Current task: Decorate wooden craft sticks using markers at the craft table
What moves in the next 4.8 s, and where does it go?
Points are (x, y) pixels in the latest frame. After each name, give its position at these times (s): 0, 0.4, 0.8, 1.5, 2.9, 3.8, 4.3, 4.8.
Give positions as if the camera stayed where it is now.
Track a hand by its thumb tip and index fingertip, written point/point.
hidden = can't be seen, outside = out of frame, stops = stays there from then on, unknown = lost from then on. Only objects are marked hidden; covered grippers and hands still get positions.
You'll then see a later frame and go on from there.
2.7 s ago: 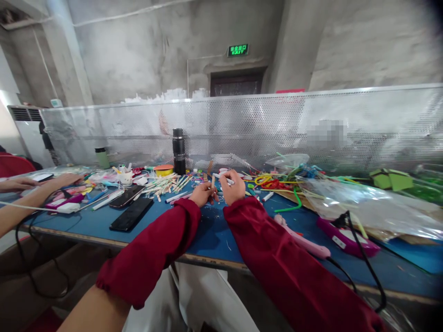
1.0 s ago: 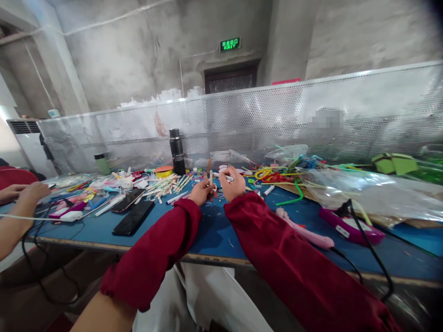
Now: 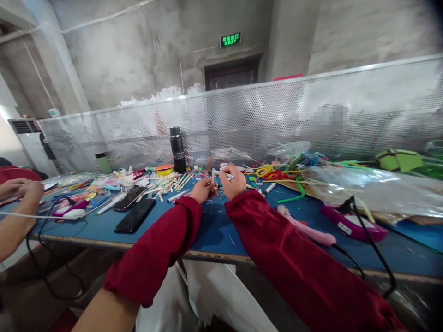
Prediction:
left hand: (217, 185)/(216, 186) (218, 185)/(216, 186) (218, 185)/(216, 187) (217, 184)/(216, 187) (216, 184)/(216, 186) (212, 183)/(214, 185) (207, 180)/(208, 179) (212, 181)/(214, 183)

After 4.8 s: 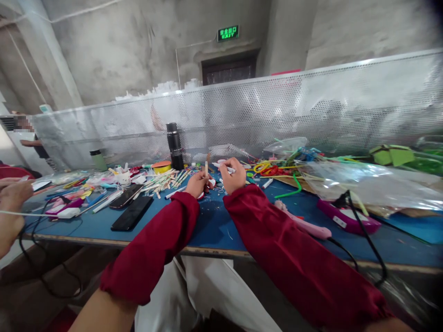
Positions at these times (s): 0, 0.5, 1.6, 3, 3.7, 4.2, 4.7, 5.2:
white marker pen: (226, 168) (223, 169) (224, 170) (224, 169) (226, 169) (228, 165) (227, 168) (222, 176)
wooden craft stick: (206, 169) (209, 171) (210, 171) (209, 170) (209, 170) (209, 167) (202, 181) (201, 192)
left hand: (210, 178)/(211, 179) (213, 178)/(213, 181) (213, 179)/(213, 182) (212, 178)/(213, 181) (213, 178)/(213, 181) (215, 173)/(216, 175) (210, 186)/(207, 188) (208, 200)/(204, 203)
right hand: (223, 164)/(221, 168) (220, 166)/(219, 169) (221, 166)/(219, 169) (221, 166)/(221, 170) (222, 165)/(221, 168) (226, 161)/(224, 160) (222, 164)/(221, 165) (214, 172)/(213, 174)

